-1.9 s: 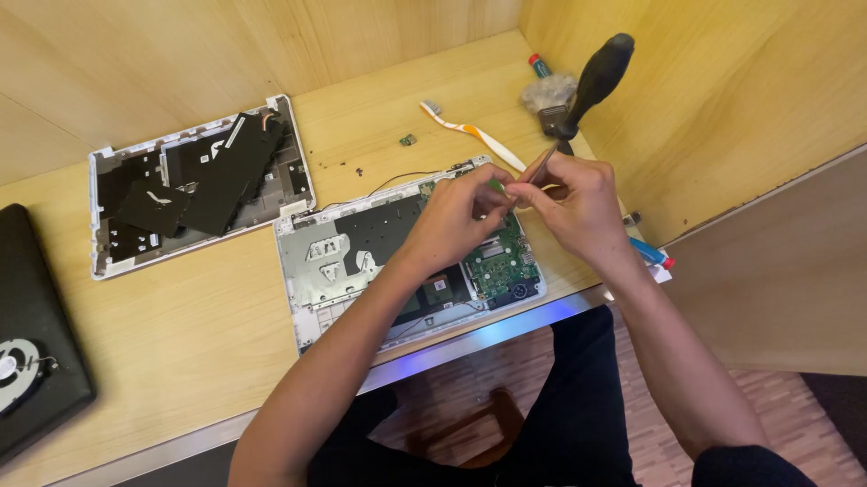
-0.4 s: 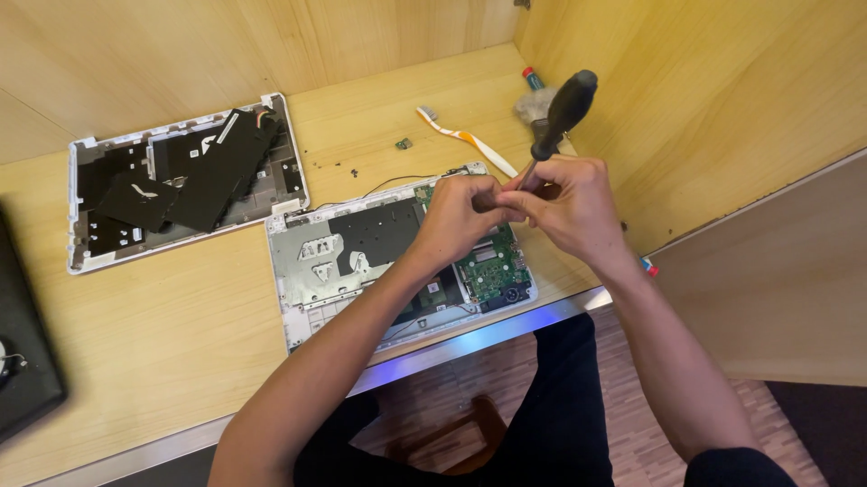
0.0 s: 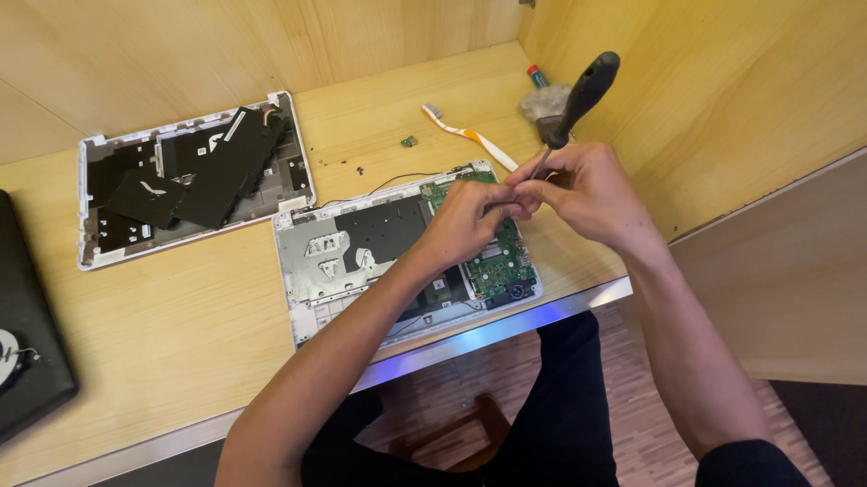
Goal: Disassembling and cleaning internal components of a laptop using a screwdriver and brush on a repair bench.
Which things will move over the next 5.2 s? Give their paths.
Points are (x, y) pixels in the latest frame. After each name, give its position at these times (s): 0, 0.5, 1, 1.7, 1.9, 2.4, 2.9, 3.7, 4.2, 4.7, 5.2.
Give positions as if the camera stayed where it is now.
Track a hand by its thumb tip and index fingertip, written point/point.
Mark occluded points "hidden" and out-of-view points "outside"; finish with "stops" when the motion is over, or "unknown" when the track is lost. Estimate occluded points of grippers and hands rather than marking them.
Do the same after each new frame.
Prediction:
black-handled screwdriver: (558, 137) (557, 132) (553, 139) (572, 49) (515, 44) (469, 53) (470, 53) (465, 53) (462, 61) (462, 51) (462, 52)
left hand: (524, 213)/(530, 213) (526, 210)/(523, 203) (529, 215)/(518, 200) (487, 174)/(493, 134) (369, 144)/(375, 140) (340, 165)/(341, 161) (366, 146)/(360, 148) (477, 164)/(475, 163) (481, 169)/(475, 169) (462, 171)/(469, 176) (462, 170)/(463, 171)
right hand: (514, 192)/(510, 184) (506, 187)/(513, 179) (516, 196)/(517, 187) (531, 111)/(532, 147) (514, 58)/(511, 90) (494, 84)/(506, 109) (494, 85)/(503, 111) (498, 87)/(504, 95) stops

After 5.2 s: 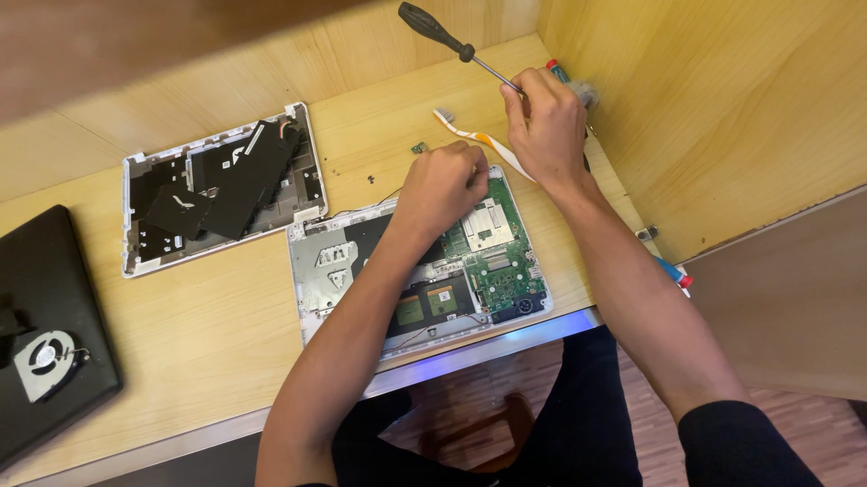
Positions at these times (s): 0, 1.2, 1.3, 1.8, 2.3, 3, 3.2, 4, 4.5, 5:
black-handled screwdriver: (469, 54) (468, 54) (467, 53) (494, 29) (506, 29) (537, 54) (532, 57) (522, 60) (514, 68) (516, 76)
left hand: (474, 175)/(476, 175) (477, 170)/(473, 171) (477, 168)/(474, 170) (475, 171)/(478, 180) (480, 175)/(484, 177) (486, 175)/(489, 178) (486, 176)/(491, 176) (488, 176)/(490, 173) (497, 174)/(497, 161) (496, 170)/(502, 165)
right hand: (509, 86)/(515, 97) (508, 86)/(514, 97) (508, 85)/(514, 97) (507, 75)/(497, 89) (514, 76)/(502, 96) (498, 115)/(500, 136) (495, 118)/(501, 140) (491, 123)/(501, 145) (487, 131)/(497, 143) (489, 141)/(482, 140)

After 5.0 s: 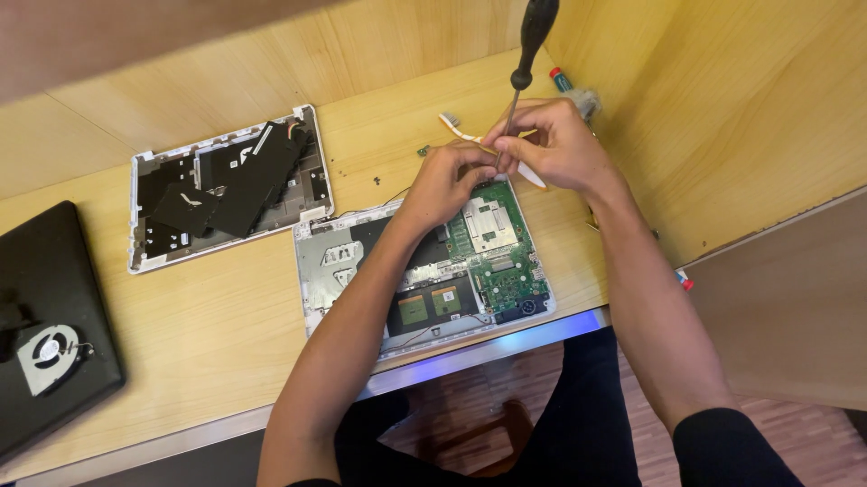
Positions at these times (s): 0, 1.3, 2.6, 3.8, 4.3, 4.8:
black-handled screwdriver: (520, 81) (507, 88) (505, 86) (499, 91) (496, 91) (513, 79)
right hand: (493, 143)/(486, 142) (488, 141)/(481, 129) (469, 146)/(500, 143) (482, 146)/(490, 144) (474, 143)/(502, 145) (487, 128)/(509, 132)

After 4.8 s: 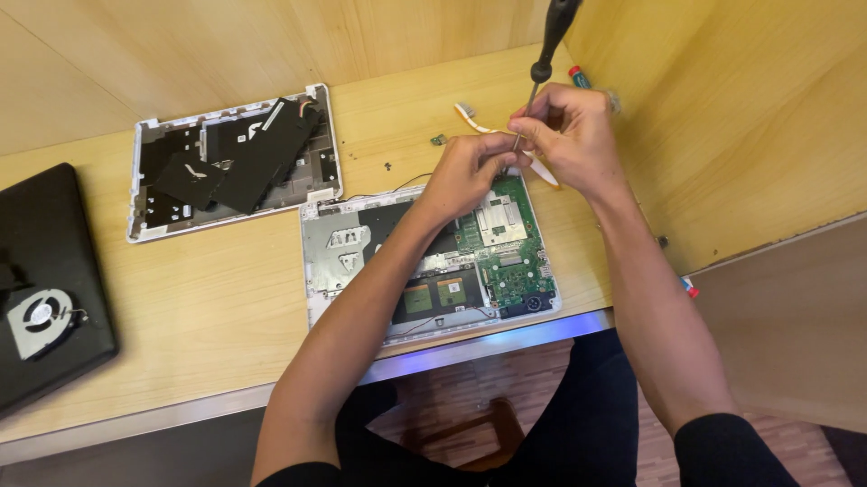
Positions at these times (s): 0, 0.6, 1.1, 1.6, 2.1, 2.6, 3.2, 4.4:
black-handled screwdriver: (540, 73) (497, 70) (491, 76) stops
left hand: (514, 158)/(533, 150) (331, 145)/(333, 140) (348, 160)/(346, 158) (345, 152)/(348, 156) (346, 151)/(354, 152) (356, 150)/(358, 158) (496, 303)/(496, 302) (497, 309)/(491, 314)
right hand: (509, 122)/(531, 127) (511, 101)/(507, 103) (508, 110)/(503, 111) (508, 112)/(507, 116) stops

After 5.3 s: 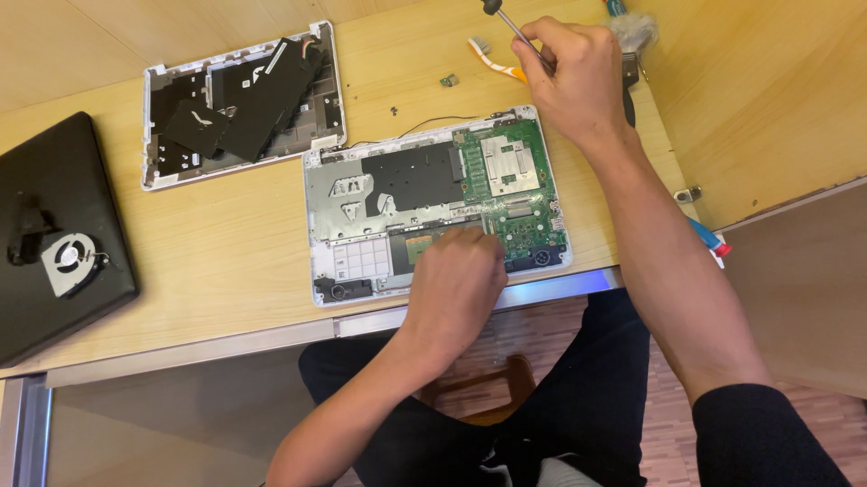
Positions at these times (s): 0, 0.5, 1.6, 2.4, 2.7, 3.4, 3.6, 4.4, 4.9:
black-handled screwdriver: (496, 9) (492, 11) (530, 14) (582, 179) (601, 184) (536, 206) (528, 210) (490, 201) (528, 175)
left hand: (475, 262)/(482, 278) (449, 298)/(487, 292) (500, 264)/(507, 256) (493, 259)/(498, 252) (494, 258)/(499, 252) (497, 254)/(501, 251) (506, 269)/(507, 247) (502, 256)/(504, 260) (510, 262)/(499, 248)
right hand: (517, 42)/(521, 47) (515, 44)/(518, 49) (530, 27)/(522, 47) (530, 210)/(525, 231) (541, 211)/(536, 228) (496, 229)/(506, 232) (488, 232)/(503, 231) (497, 240)/(518, 254) (502, 239)/(493, 237)

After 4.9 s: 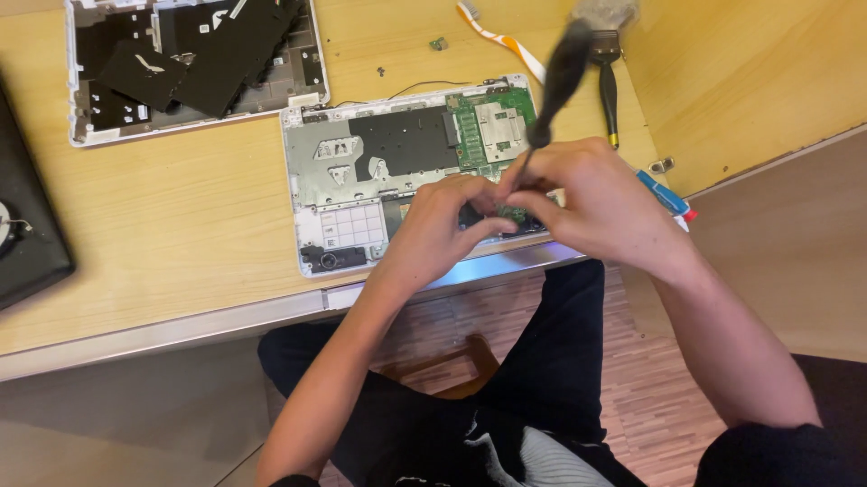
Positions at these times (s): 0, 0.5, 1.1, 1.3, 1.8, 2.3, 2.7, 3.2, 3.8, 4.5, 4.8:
black-handled screwdriver: (540, 134) (698, 151) (700, 168) (698, 170) (708, 164) (639, 171) (626, 166) (542, 147) (539, 152) (548, 163) (563, 149)
left hand: (513, 225)/(502, 212) (475, 220)/(482, 222) (483, 216)/(490, 222) (482, 217)/(488, 219) (489, 227)/(491, 224) (488, 229)/(491, 227) (489, 230)/(494, 226) (508, 220)/(507, 206) (524, 229)/(506, 211) (525, 223)/(507, 220) (506, 210)/(514, 222)
right hand: (510, 200)/(502, 197) (578, 188)/(577, 181) (577, 190)/(579, 188) (576, 191)/(578, 190) (579, 196)/(580, 197) (538, 206)/(536, 205) (534, 201)/(528, 202) (509, 204)/(512, 207) (495, 197)/(516, 201) (499, 205)/(504, 194) (499, 198)/(507, 204)

